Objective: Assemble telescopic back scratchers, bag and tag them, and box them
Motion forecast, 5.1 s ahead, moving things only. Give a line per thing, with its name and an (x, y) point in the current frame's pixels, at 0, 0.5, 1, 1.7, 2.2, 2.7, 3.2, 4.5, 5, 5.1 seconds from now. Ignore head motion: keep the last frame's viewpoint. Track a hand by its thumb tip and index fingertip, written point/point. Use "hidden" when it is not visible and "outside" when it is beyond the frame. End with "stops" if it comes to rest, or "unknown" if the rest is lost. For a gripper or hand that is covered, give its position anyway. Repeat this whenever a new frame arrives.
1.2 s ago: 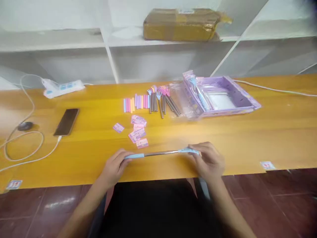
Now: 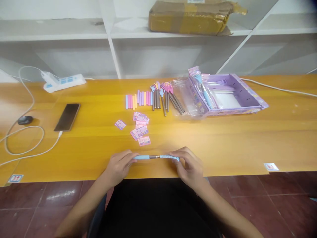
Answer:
blue telescopic back scratcher: (156, 157) (156, 162) (162, 152) (175, 148) (175, 145) (176, 143) (151, 150) (162, 142) (169, 145) (171, 145)
left hand: (135, 159)/(139, 156) (147, 167)/(149, 161) (119, 159)/(133, 153) (105, 151)/(107, 147) (102, 147)/(104, 144) (104, 150)/(113, 146) (138, 152)/(142, 148) (103, 147)/(113, 143) (99, 146)/(102, 143) (100, 146)/(102, 143)
right hand: (174, 156)/(169, 155) (168, 161)/(163, 157) (195, 149)/(191, 148) (245, 146)/(242, 147) (243, 142)/(244, 144) (241, 137)/(239, 137) (165, 151)/(158, 150) (209, 138)/(207, 143) (236, 146)/(234, 143) (237, 145)/(236, 142)

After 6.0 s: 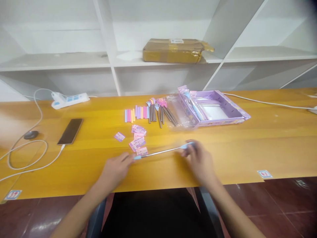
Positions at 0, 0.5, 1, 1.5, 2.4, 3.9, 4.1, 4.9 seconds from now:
blue telescopic back scratcher: (159, 152) (152, 160) (152, 160) (154, 161) (169, 163) (173, 152) (168, 151) (151, 163)
left hand: (132, 161)/(134, 157) (139, 164)/(142, 162) (138, 164)/(141, 162) (133, 167)/(136, 165) (134, 168)/(139, 162) (103, 161)/(108, 157) (119, 163)/(122, 159) (138, 167)/(142, 167)
right hand: (186, 145)/(184, 145) (165, 158)/(161, 155) (164, 158)/(161, 154) (170, 158)/(168, 159) (204, 159)/(199, 159) (235, 148)/(236, 142) (210, 145)/(211, 140) (166, 168)/(164, 154)

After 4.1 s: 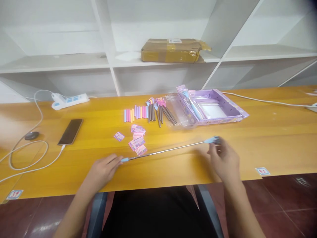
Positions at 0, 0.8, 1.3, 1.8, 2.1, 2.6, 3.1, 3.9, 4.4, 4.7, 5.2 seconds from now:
blue telescopic back scratcher: (167, 150) (151, 162) (150, 161) (150, 161) (150, 162) (150, 158) (148, 151) (171, 152) (149, 163) (147, 163) (141, 161)
clear plastic bag: hidden hidden hidden hidden hidden (182, 101) (139, 150) (113, 140) (105, 144) (107, 141) (117, 138)
left hand: (119, 162)/(122, 159) (139, 166)/(142, 166) (139, 165)/(142, 165) (139, 166)/(142, 165) (138, 166)/(142, 165) (137, 164)/(145, 159) (147, 171)/(151, 163) (132, 156)/(133, 158) (118, 151)/(120, 152) (124, 152)/(126, 152) (129, 154)/(132, 153)
right hand: (210, 143)/(211, 138) (166, 167)/(164, 153) (166, 164)/(163, 153) (183, 119)/(186, 115) (182, 120)/(186, 118) (188, 118)/(187, 120) (152, 169)/(152, 170) (175, 153)/(170, 154) (158, 167)/(155, 166) (156, 166)/(154, 167) (149, 168)/(148, 169)

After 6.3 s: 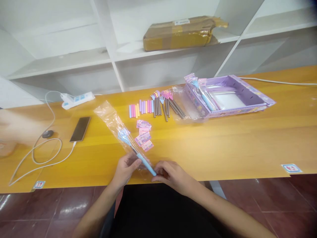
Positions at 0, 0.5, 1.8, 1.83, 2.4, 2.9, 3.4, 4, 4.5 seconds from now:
blue telescopic back scratcher: (137, 152) (139, 149) (141, 148) (142, 148) (145, 149) stops
clear plastic bag: (123, 136) (134, 143) (138, 143) (138, 143) stops
left hand: (141, 159)/(143, 158) (149, 164)/(148, 164) (149, 165)/(149, 161) (149, 166)/(150, 161) (150, 172)/(154, 163) (153, 171)/(154, 163) (152, 171)/(155, 165) (154, 170)/(156, 169) (153, 170)/(154, 171)
right hand: (152, 181)/(157, 174) (151, 178)/(154, 172) (156, 178)/(154, 177) (156, 178)/(154, 176) (155, 171)/(156, 171) (155, 169)/(156, 169) (154, 169)/(157, 166) (153, 171)/(160, 175) (154, 168)/(155, 175)

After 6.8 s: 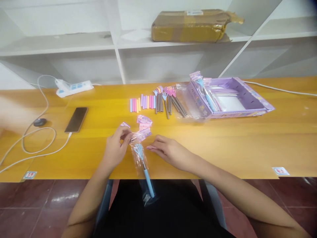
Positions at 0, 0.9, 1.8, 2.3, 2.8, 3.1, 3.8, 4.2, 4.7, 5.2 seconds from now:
pink and purple tag card: (150, 147) (149, 125) (146, 127) (145, 128) (143, 130) (142, 131) (141, 135) (142, 134) (140, 135) (139, 137)
left hand: (131, 134)/(130, 134) (136, 140)/(142, 138) (133, 144)/(139, 127) (132, 144)/(139, 127) (133, 144)/(139, 127) (133, 145)/(138, 126) (131, 144)/(136, 124) (134, 147)/(138, 125) (139, 145)/(141, 130) (139, 141)/(141, 136)
right hand: (150, 150)/(150, 152) (152, 126)/(150, 132) (152, 125)/(148, 124) (151, 128)/(147, 125) (150, 131)/(143, 128) (150, 131)/(142, 128) (151, 135)/(141, 131) (147, 132)/(146, 122) (146, 137)/(143, 137) (143, 143)/(141, 143)

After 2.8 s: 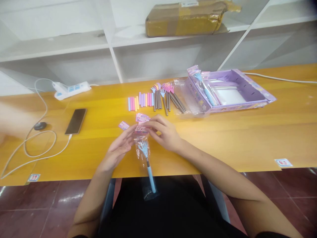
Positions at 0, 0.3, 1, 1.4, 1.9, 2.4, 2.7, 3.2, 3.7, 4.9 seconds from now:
blue telescopic back scratcher: (149, 166) (149, 166) (148, 166) (149, 166) (148, 167) (148, 168) (147, 169) (148, 169) (148, 172) (166, 155)
clear plastic bag: (147, 165) (147, 165) (147, 165) (148, 164) (147, 167) (147, 168) (146, 168) (147, 169) (147, 170) (165, 157)
pink and purple tag card: (141, 129) (141, 130) (140, 133) (141, 133) (138, 134) (138, 136) (138, 136) (140, 136) (140, 137) (159, 116)
left hand: (132, 144)/(137, 126) (132, 145)/(136, 125) (129, 143)/(133, 123) (133, 146)/(136, 124) (138, 144)/(140, 129) (138, 140)/(140, 135) (136, 137)/(138, 135) (137, 140)/(138, 137) (137, 140)/(139, 137) (133, 142)/(138, 136)
right hand: (148, 129)/(141, 126) (148, 130)/(140, 126) (149, 133)/(139, 130) (145, 130)/(143, 120) (144, 136)/(142, 136) (142, 142)/(140, 141) (146, 139)/(143, 140) (138, 141)/(141, 135) (140, 141)/(137, 137) (162, 161)/(162, 160)

